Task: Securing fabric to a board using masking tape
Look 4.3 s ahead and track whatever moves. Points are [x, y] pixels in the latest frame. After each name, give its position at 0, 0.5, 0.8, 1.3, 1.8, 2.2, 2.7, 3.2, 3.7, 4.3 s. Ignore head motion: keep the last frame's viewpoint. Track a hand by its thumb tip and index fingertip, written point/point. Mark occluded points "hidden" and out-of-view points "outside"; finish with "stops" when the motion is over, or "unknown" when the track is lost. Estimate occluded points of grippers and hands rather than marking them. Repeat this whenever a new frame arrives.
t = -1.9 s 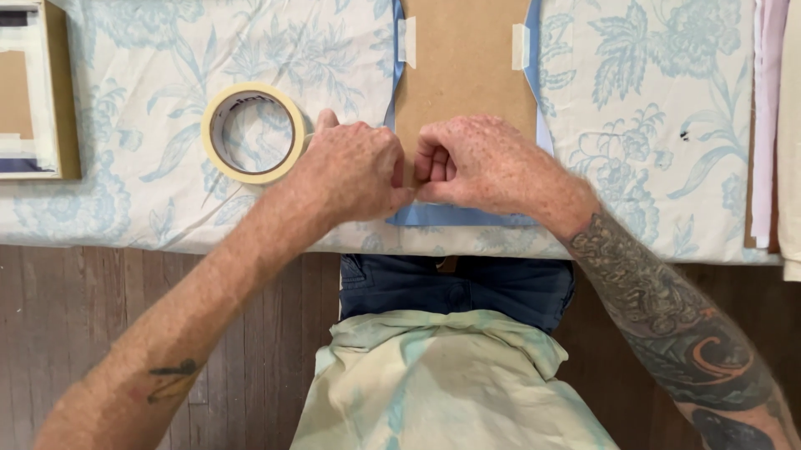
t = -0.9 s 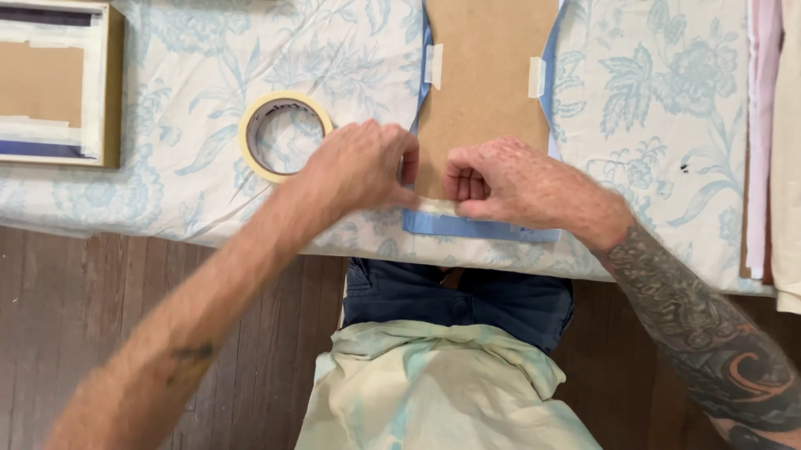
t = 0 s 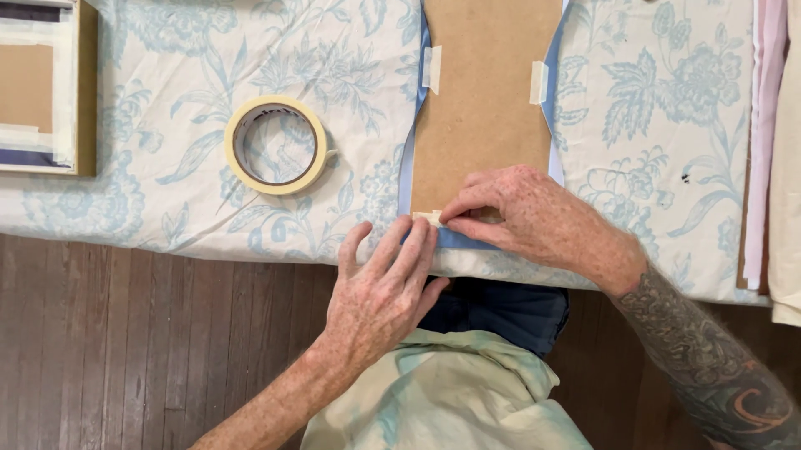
left hand: [443, 272]/[430, 229] [420, 228]/[410, 223] [417, 224]/[412, 223] [413, 218]/[410, 218] [416, 218]/[412, 213] [410, 216]/[405, 208] [442, 268]/[437, 234] [443, 268]/[423, 233] [443, 269]/[426, 235] [453, 273]/[425, 232]
right hand: [450, 229]/[442, 225] [450, 228]/[442, 222] [445, 225]/[439, 219] [430, 220]/[447, 218] [425, 229]/[449, 215] [441, 222]/[452, 210] [440, 219]/[457, 221] [439, 221]/[454, 222] [435, 228]/[453, 232] [457, 234]/[481, 236]

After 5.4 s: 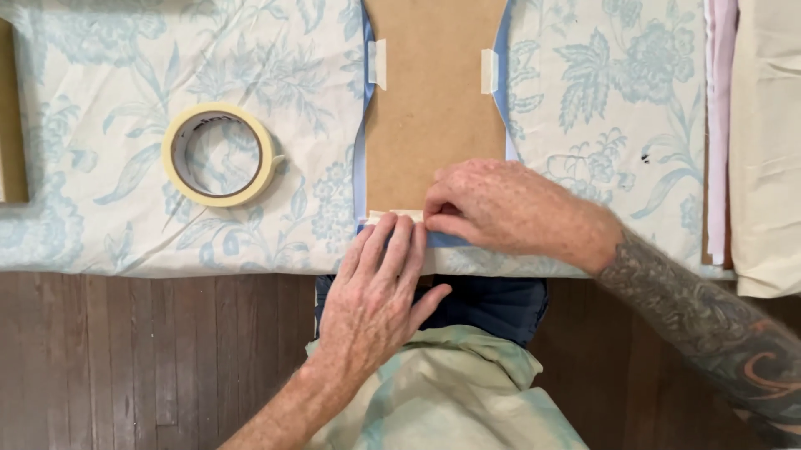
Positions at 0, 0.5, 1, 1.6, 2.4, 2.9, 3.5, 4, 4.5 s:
left hand: [451, 283]/[419, 224] [454, 285]/[418, 227] [441, 281]/[411, 231] [443, 284]/[407, 229] [451, 265]/[423, 223] [461, 263]/[452, 214] [250, 202]/[232, 154] [257, 198]/[251, 153] [259, 194]/[255, 153]
right hand: [422, 222]/[438, 225] [407, 216]/[427, 219] [419, 217]/[437, 218] [383, 213]/[402, 213] [460, 213]/[477, 223] [497, 214]/[512, 214] [297, 203]/[279, 138] [271, 168]/[248, 133] [279, 163]/[259, 135]

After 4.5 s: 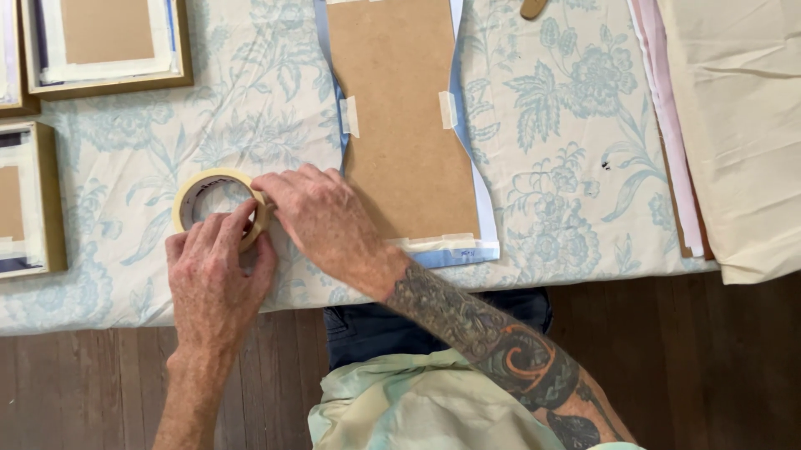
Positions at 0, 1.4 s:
left hand: [261, 238]/[254, 204] [453, 261]/[455, 235]
right hand: [276, 210]/[255, 189] [479, 243]/[486, 244]

